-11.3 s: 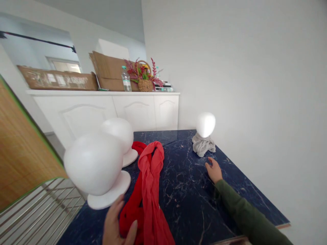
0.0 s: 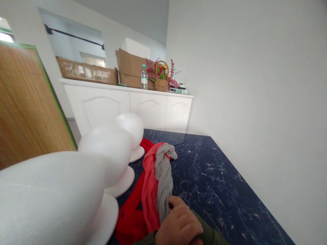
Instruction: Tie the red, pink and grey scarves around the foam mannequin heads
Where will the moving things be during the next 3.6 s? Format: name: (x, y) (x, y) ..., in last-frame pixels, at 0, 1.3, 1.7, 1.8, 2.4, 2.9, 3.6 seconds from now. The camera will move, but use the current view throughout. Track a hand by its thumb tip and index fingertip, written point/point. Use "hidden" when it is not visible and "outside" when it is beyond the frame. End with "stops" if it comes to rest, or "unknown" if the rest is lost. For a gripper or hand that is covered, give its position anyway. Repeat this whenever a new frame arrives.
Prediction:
white foam mannequin head: (54, 201) (54, 201) (110, 192) (119, 190) (216, 175) (216, 169) (220, 168)
grey scarf: (164, 178) (164, 178) (164, 178) (164, 178) (164, 178) (164, 178) (162, 201)

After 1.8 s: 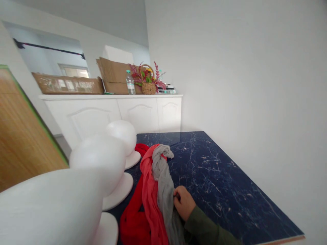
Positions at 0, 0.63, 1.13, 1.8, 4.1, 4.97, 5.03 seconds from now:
white foam mannequin head: (115, 196) (204, 164) (208, 160) (210, 158) stops
grey scarf: (165, 185) (165, 185) (165, 185) (160, 197) (220, 200) (229, 197) (226, 197)
right hand: (179, 198)/(175, 196) (195, 187)/(194, 175) (204, 183)/(210, 172) (167, 179)/(166, 181) outside (218, 179)/(217, 171) (218, 185)/(218, 174)

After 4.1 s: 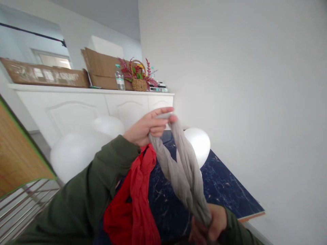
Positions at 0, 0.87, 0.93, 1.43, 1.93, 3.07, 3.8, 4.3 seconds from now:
white foam mannequin head: (198, 146) (198, 146) (198, 146) (198, 146) (198, 146) (198, 146) (198, 146) (182, 152)
grey scarf: (185, 174) (205, 184) (203, 185) (180, 186) (190, 194) (190, 197) (193, 198) (193, 194)
left hand: (168, 122)/(173, 111) (162, 162)/(166, 160) (166, 173)/(171, 169) (184, 187)/(187, 183) (194, 188)/(199, 187) (178, 184)/(184, 179) (176, 186)/(174, 172) (174, 173)/(172, 164)
right hand: (218, 224)/(212, 222) (201, 172)/(201, 165) (200, 177)/(201, 167) (193, 177)/(190, 173) (187, 188)/(185, 185) (200, 178)/(201, 182) unknown

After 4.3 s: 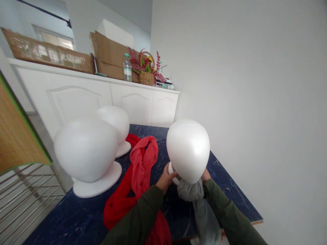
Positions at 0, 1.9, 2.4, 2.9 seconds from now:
white foam mannequin head: (188, 152) hidden (201, 129) (201, 129)
grey scarf: (197, 196) hidden (197, 154) (198, 152)
left hand: (178, 172)/(175, 163) (173, 169)/(170, 168) (172, 168)/(170, 168) (174, 168)/(172, 167)

